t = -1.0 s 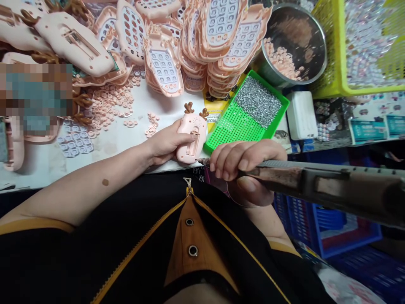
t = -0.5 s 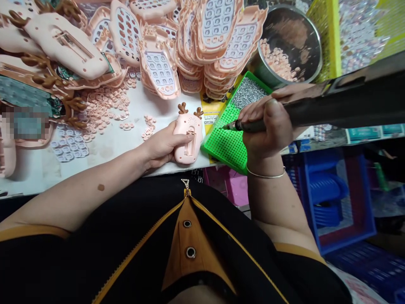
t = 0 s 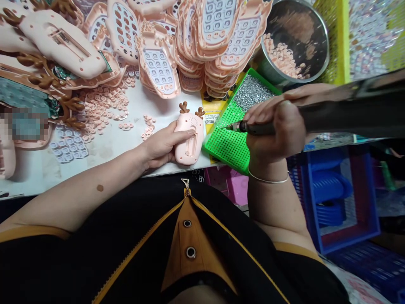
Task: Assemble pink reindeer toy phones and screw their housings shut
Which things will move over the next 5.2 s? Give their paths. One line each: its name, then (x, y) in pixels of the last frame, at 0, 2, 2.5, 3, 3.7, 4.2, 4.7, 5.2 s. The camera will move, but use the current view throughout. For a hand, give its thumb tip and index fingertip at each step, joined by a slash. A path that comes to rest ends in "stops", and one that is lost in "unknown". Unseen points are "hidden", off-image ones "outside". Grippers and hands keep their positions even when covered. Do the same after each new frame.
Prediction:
pink reindeer toy phone: (189, 138) (188, 139) (189, 142) (148, 158) (100, 170) (85, 169) (95, 168) outside
black electric screwdriver: (326, 114) (306, 198) hidden hidden hidden hidden hidden hidden
left hand: (196, 134)/(195, 121) (203, 139)/(202, 131) (198, 140)/(196, 125) (153, 177)/(163, 147) (70, 184)/(111, 158) (43, 159)/(94, 142) (76, 147)/(89, 148) outside
right hand: (262, 111)/(253, 102) (190, 189)/(203, 176) (320, 157)/(289, 118) unknown

